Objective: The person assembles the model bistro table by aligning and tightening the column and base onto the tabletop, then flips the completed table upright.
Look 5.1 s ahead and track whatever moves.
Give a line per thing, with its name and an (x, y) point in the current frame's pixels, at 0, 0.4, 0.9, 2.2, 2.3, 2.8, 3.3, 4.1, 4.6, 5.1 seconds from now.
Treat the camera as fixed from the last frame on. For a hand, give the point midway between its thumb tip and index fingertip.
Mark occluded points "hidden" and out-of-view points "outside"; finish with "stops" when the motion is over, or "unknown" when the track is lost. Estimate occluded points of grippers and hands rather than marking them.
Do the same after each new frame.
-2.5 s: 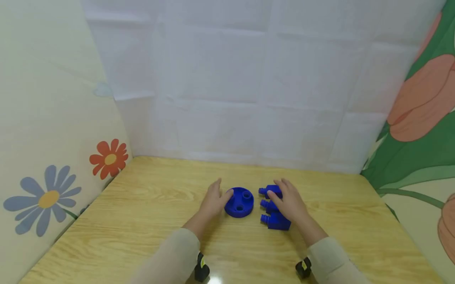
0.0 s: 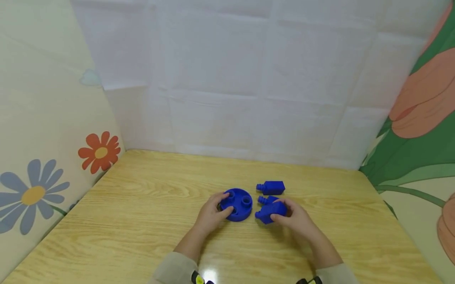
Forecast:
blue square leg with threaded tip: (272, 212) (263, 196) (253, 194) (252, 195) (252, 196) (254, 198) (254, 198) (252, 201) (250, 202) (246, 201)
right hand: (257, 208) (250, 188) (237, 184) (239, 185) (240, 186) (242, 188) (248, 191) (236, 194) (240, 194) (232, 193)

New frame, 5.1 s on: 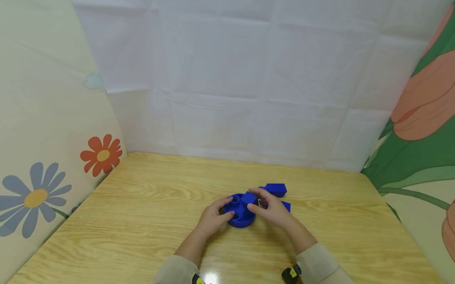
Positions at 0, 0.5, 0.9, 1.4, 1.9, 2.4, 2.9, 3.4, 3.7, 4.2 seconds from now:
right hand: (233, 196) (231, 194) (231, 192) (233, 190) (232, 189) (235, 188) (240, 188) (240, 190) (243, 190) (247, 194)

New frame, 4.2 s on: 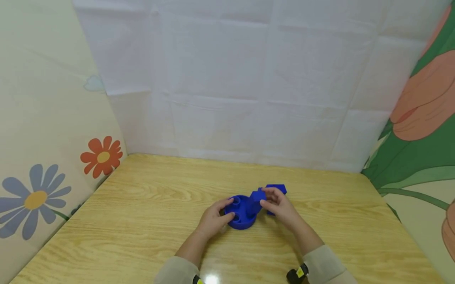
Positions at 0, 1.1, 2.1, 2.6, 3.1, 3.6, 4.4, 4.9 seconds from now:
blue square leg with threaded tip: (255, 202) (255, 203) (254, 204) (254, 201) (248, 204) (240, 207) (239, 206) (236, 204)
left hand: (220, 205) (219, 205) (223, 196) (245, 194) (239, 199) (227, 202) (227, 201) (222, 199)
right hand: (247, 195) (243, 194) (269, 195) (266, 202) (267, 205) (266, 208) (266, 204) (266, 197)

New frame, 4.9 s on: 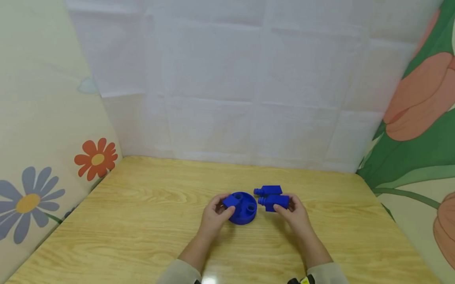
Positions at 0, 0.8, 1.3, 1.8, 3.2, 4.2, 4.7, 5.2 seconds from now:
blue square leg with threaded tip: (276, 203) (260, 203) (252, 201) (249, 201) (248, 202) (249, 202) (252, 201) (253, 203)
right hand: (262, 198) (244, 196) (235, 194) (230, 195) (230, 192) (237, 192) (239, 193) (240, 195)

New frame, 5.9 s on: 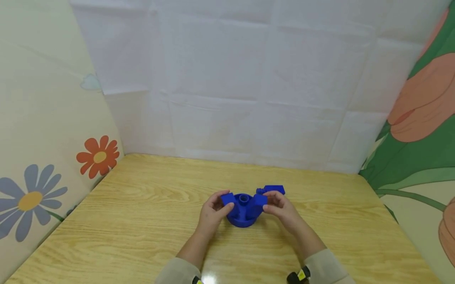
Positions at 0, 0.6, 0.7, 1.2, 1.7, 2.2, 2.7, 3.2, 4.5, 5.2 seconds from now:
right hand: (248, 200) (242, 202) (241, 203) (245, 203) (241, 204) (234, 200) (236, 198) (233, 196) (240, 194) (240, 196)

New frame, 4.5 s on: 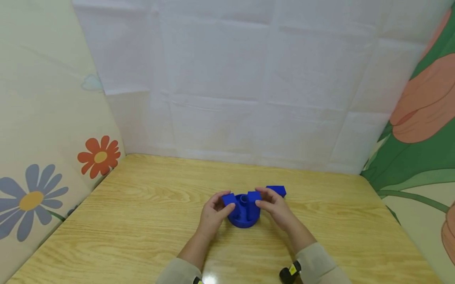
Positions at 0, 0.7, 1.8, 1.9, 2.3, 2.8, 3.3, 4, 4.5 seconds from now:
blue square leg with threaded tip: (231, 204) (230, 205) (230, 205) (230, 205) (230, 204) (230, 204) (230, 203) (229, 197) (228, 195)
left hand: (218, 197) (218, 197) (218, 197) (218, 197) (218, 197) (217, 196) (215, 194) (207, 189) (232, 203)
right hand: (241, 195) (241, 196) (243, 200) (242, 199) (241, 200) (241, 201) (243, 201) (255, 196) (267, 187)

